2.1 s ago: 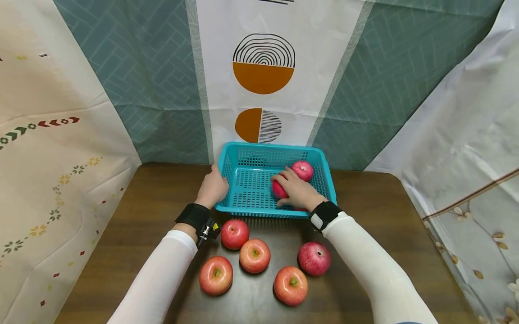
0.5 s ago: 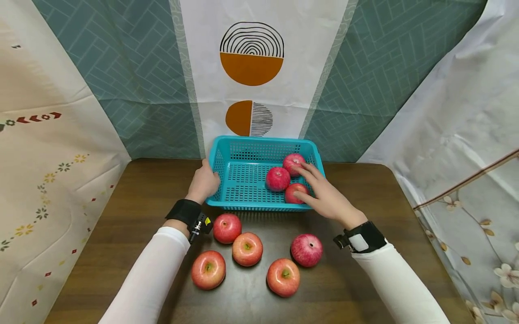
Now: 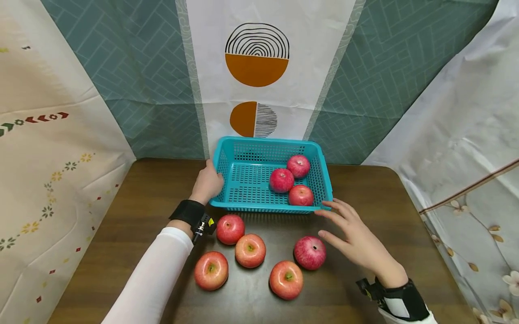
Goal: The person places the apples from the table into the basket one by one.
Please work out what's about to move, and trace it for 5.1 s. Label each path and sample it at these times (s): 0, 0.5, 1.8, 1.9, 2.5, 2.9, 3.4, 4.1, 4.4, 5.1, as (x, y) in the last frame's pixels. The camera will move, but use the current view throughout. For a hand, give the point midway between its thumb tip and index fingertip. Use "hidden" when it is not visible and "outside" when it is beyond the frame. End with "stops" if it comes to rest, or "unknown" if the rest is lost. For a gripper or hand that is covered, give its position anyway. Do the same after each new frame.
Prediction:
dark pink-red apple: (310, 253) (310, 253) (307, 252) (307, 253) (308, 253) (308, 252) (309, 253) (314, 231) (308, 205) (287, 172)
right hand: (315, 224) (310, 253) (293, 258) (293, 257) (296, 260) (295, 258) (297, 257) (299, 235) (292, 208) (274, 174)

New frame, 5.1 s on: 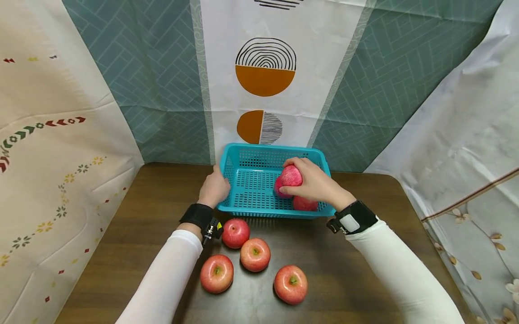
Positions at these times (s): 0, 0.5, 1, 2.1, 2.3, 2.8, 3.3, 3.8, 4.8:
dark pink-red apple: (293, 177) (284, 165) (282, 160) (269, 166) (268, 168) (268, 171) (270, 171) stops
right hand: (280, 178) (273, 164) (273, 160) (257, 168) (257, 169) (259, 171) (261, 170) (263, 169) (267, 165)

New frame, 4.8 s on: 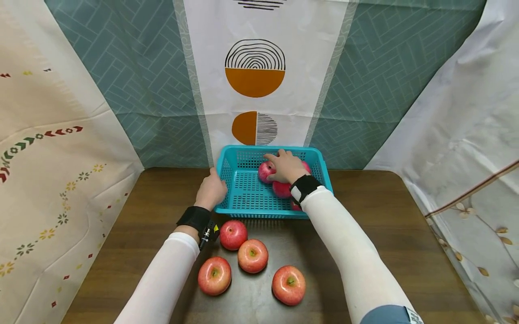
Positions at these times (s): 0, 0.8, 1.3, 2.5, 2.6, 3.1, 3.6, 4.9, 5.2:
right hand: (263, 166) (266, 174) (273, 180) (280, 215) (281, 218) (280, 242) (280, 274) (271, 299) (273, 299)

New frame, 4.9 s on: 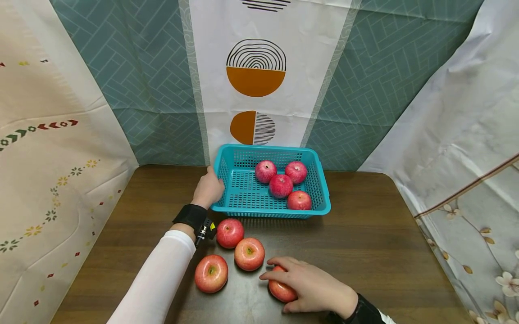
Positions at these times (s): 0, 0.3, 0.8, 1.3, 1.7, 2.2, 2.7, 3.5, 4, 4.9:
red-yellow apple: (284, 283) (284, 283) (284, 283) (283, 283) (284, 283) (286, 278) (284, 253) (279, 197) (264, 193) (262, 198)
right hand: (269, 296) (271, 296) (272, 297) (271, 296) (271, 296) (274, 289) (271, 263) (264, 196) (251, 192) (250, 201)

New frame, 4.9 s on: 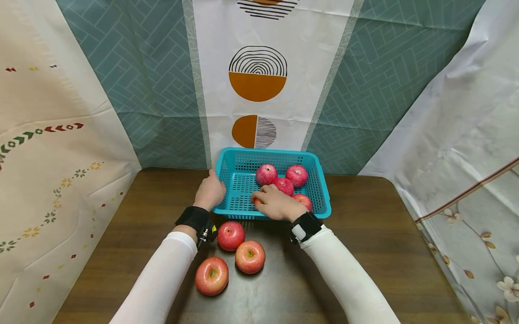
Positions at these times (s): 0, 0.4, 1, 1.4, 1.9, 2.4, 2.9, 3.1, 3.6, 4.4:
right hand: (251, 204) (252, 206) (250, 204) (250, 201) (268, 193) (318, 180) (315, 185) stops

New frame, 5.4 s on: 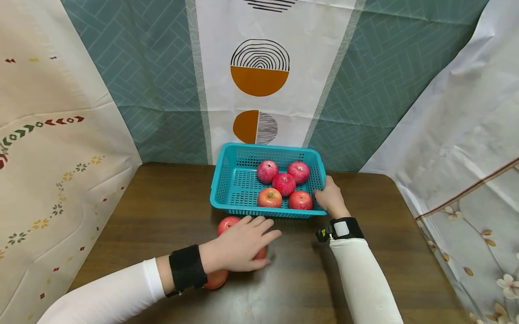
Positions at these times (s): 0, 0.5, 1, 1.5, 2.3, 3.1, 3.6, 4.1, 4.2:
red-yellow apple: (255, 255) (255, 255) (255, 256) (255, 256) (258, 249) (252, 187) (258, 174) stops
left hand: (272, 248) (263, 264) (260, 263) (259, 263) (264, 257) (258, 190) (261, 177) stops

